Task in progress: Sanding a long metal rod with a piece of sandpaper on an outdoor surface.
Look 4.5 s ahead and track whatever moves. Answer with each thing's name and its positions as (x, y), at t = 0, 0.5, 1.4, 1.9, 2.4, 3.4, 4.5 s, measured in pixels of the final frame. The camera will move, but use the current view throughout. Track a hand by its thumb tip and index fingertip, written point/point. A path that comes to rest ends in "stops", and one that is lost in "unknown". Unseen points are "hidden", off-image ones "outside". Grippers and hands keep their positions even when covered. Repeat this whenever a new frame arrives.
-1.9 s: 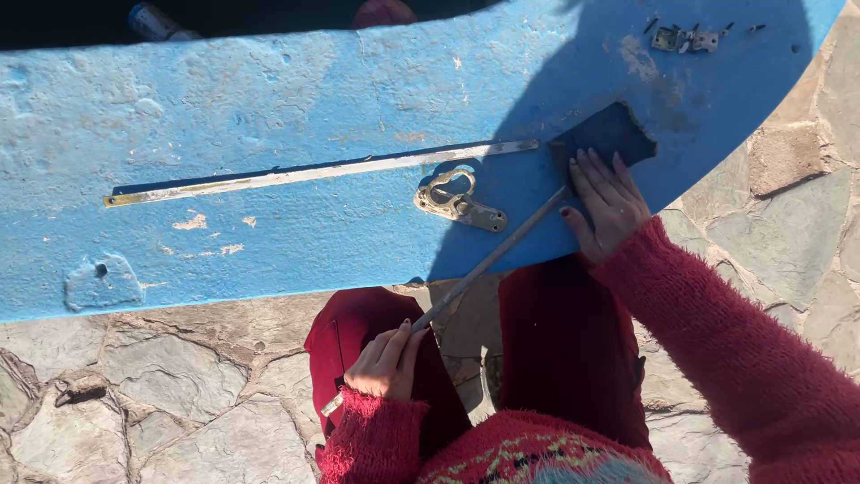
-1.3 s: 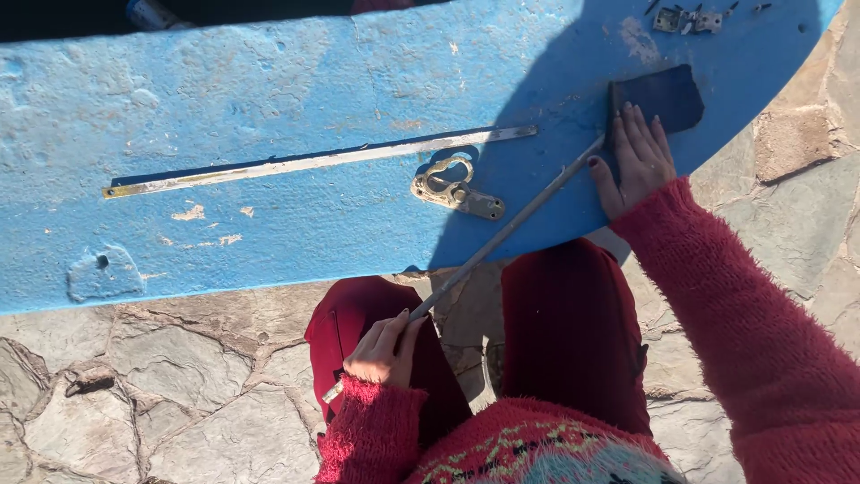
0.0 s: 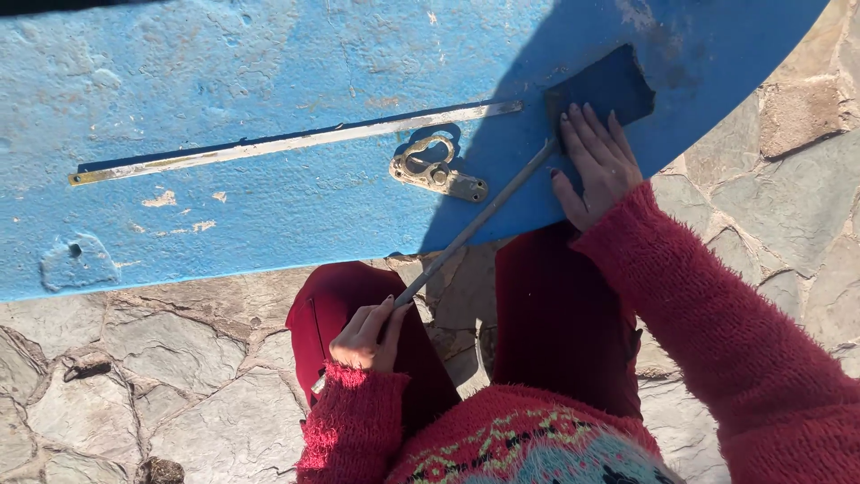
long gray metal rod: (470, 229) (475, 229) (474, 236) (478, 228) (479, 222) (446, 254) (332, 287)
dark gray piece of sandpaper: (598, 97) (551, 141) (598, 116) (566, 125) (568, 130) (553, 85) (281, 169)
left hand: (402, 304)/(389, 295) (406, 299)/(394, 292) (407, 294)/(394, 290) (407, 291)/(398, 287) (411, 292)/(401, 288) (382, 343)/(370, 345) (375, 430)/(371, 419)
right hand: (557, 171)/(567, 120) (519, 219)/(531, 162) (545, 200)/(572, 134) (508, 231)/(543, 148) (532, 223)/(559, 137) (529, 134)/(530, 102) (328, 203)/(282, 173)

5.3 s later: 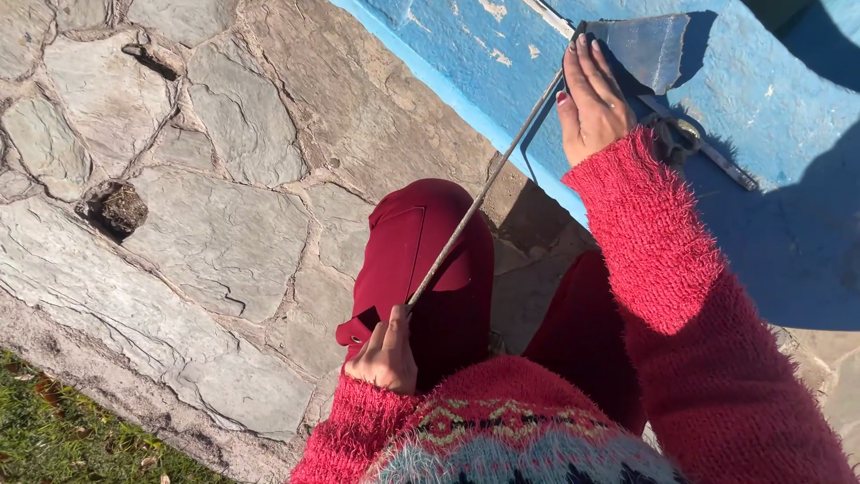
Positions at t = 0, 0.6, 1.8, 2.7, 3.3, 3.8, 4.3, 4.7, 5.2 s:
long gray metal rod: (485, 190) (488, 188) (464, 181) (462, 204) (465, 208) (467, 197) (465, 200) stops
dark gray piece of sandpaper: (632, 54) (634, 65) (568, 57) (537, 66) (563, 65) (567, 48) (546, 75) (548, 79) (544, 116)
long metal rod with chipped white paint: (615, 74) (615, 74) (615, 74) (579, 43) (608, 32) stops
left hand: (399, 324)/(395, 300) (400, 327)/(395, 303) (403, 316)/(399, 297) (410, 329)/(409, 314) (412, 342)/(417, 330) (413, 336)/(418, 321) (412, 323)/(415, 308) (417, 333)/(421, 320) (414, 318)/(424, 312)
right hand: (569, 93)/(573, 46) (562, 84)/(574, 41) (503, 69)/(532, 37) (484, 83)/(520, 64) (484, 86)/(527, 51) (486, 75)/(528, 33) (471, 109)/(523, 57) (462, 117)/(517, 64) (462, 148)/(511, 96)

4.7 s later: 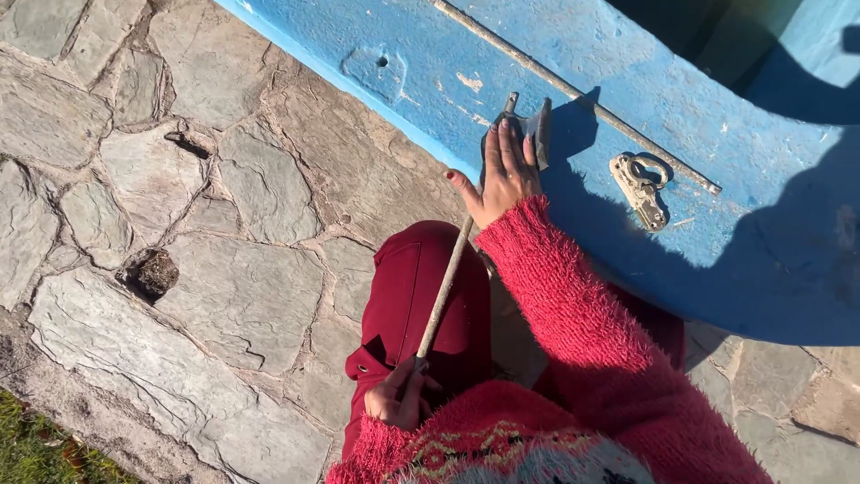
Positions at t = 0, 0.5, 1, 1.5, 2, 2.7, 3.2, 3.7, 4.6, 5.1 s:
long gray metal rod: (460, 247) (455, 247) (462, 242) (465, 227) (472, 225) (468, 211) (465, 225) (473, 216) (460, 237) (473, 227)
dark gray piece of sandpaper: (525, 137) (524, 169) (546, 90) (477, 190) (509, 148) (492, 158) (520, 122) (530, 109) (469, 232) (490, 189)
left hand: (417, 372)/(421, 359) (414, 358)/(424, 352) (426, 358)/(436, 353) (428, 343)/(434, 328) (430, 350)/(437, 333) (432, 348)/(439, 334) (428, 346)/(435, 331) (430, 349)/(436, 333) (422, 339)/(415, 325) (420, 333)/(414, 318)
right hand: (451, 172)/(497, 125) (452, 199)/(494, 152) (481, 125)/(502, 93) (449, 239)/(458, 186) (467, 187)/(482, 141) (452, 189)/(473, 150) (450, 157)/(487, 119) (475, 138)/(498, 103) (419, 289)/(441, 230) (459, 228)/(473, 180)

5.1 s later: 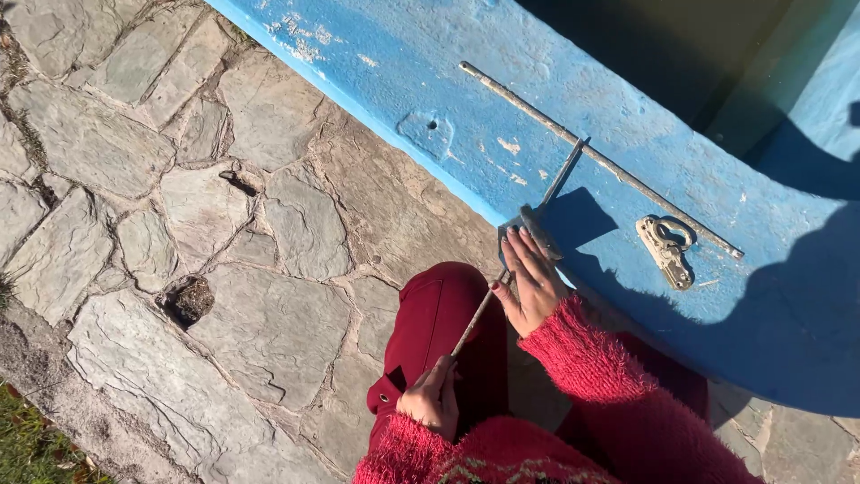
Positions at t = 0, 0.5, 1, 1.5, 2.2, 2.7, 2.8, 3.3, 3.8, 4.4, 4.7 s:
long gray metal rod: (507, 273) (508, 268) (507, 268) (506, 274) (512, 265) (518, 261) (518, 259) (515, 261) (516, 267) (514, 265) (514, 258)
dark gray piece of sandpaper: (529, 237) (515, 252) (539, 221) (503, 288) (564, 175) (571, 185) (549, 234) (551, 202) (547, 207) (572, 158) (574, 146)
left hand: (450, 371)/(445, 355) (449, 369)/(447, 354) (450, 369)/(451, 354) (453, 367)/(467, 375) (456, 371)/(471, 383) stops
right hand: (498, 270)/(514, 228) (492, 293)/(506, 263) (511, 252)/(524, 219) (485, 337)/(498, 315) (528, 221)/(534, 187) (526, 232)/(539, 194) (502, 291)/(515, 240) (514, 246)/(530, 205) (519, 237)/(536, 199) (530, 173)/(557, 153) (534, 173)/(561, 154)

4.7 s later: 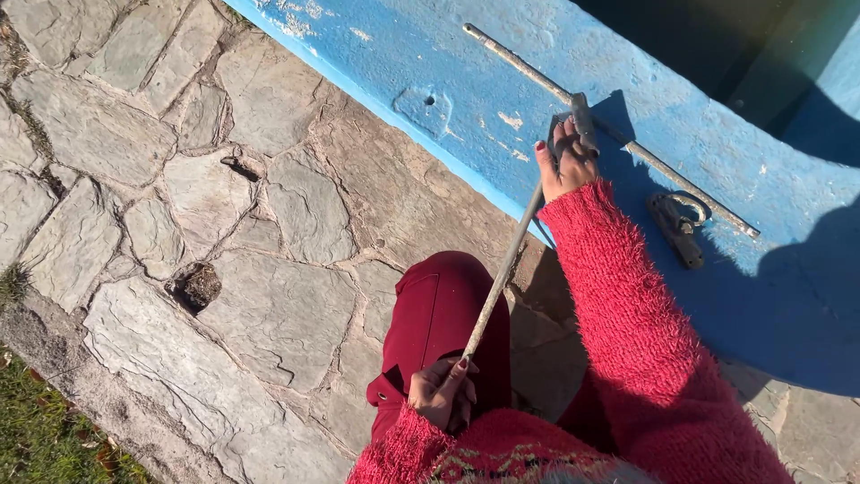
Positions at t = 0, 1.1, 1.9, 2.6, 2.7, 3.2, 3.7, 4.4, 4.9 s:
dark gray piece of sandpaper: (575, 125) (580, 160) (544, 192) (564, 178) (567, 160) (590, 140) (551, 168) (558, 119) (536, 219)
left hand: (460, 363)/(474, 374) (461, 368)/(471, 365) (465, 365)/(476, 369) (461, 369)/(468, 358) (462, 368)/(468, 358) (462, 364)/(465, 353) (460, 358)/(461, 348) (456, 362)/(462, 355) (458, 365)/(465, 355)
right hand: (533, 156)/(562, 133) (522, 188)/(552, 155) (513, 224)/(531, 201) (521, 212)/(553, 173) (523, 185)/(554, 154) (529, 164)/(563, 131) (501, 199)/(536, 160) (521, 153)/(543, 164) (502, 255)/(520, 211)

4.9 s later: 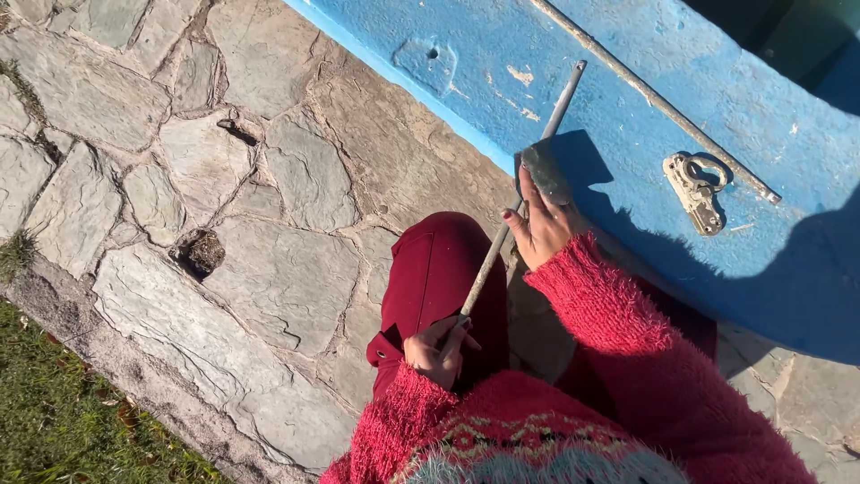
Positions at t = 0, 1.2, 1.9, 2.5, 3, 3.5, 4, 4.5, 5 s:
long gray metal rod: (511, 215) (506, 201) (503, 206) (496, 200) (478, 209) (477, 209) (472, 214) (478, 210) (479, 215)
dark gray piece of sandpaper: (543, 173) (503, 227) (491, 259) (483, 269) (460, 253) (548, 71) (532, 101) (559, 57) (508, 162)
left hand: (459, 326)/(466, 316) (451, 321)/(454, 304) (447, 315)/(460, 322) (450, 313)/(463, 320) (438, 316)/(450, 320) (431, 327)/(439, 322) (423, 332)/(426, 315) (426, 332)/(423, 316) (420, 328)/(415, 312)
right hand: (505, 213)/(525, 166) (482, 281)/(481, 232) (478, 315)/(472, 262) (484, 321)/(478, 287) (461, 316)/(448, 267) (512, 128)/(510, 97) (506, 144)/(510, 107) (509, 122)/(516, 83) (501, 198)/(505, 166)

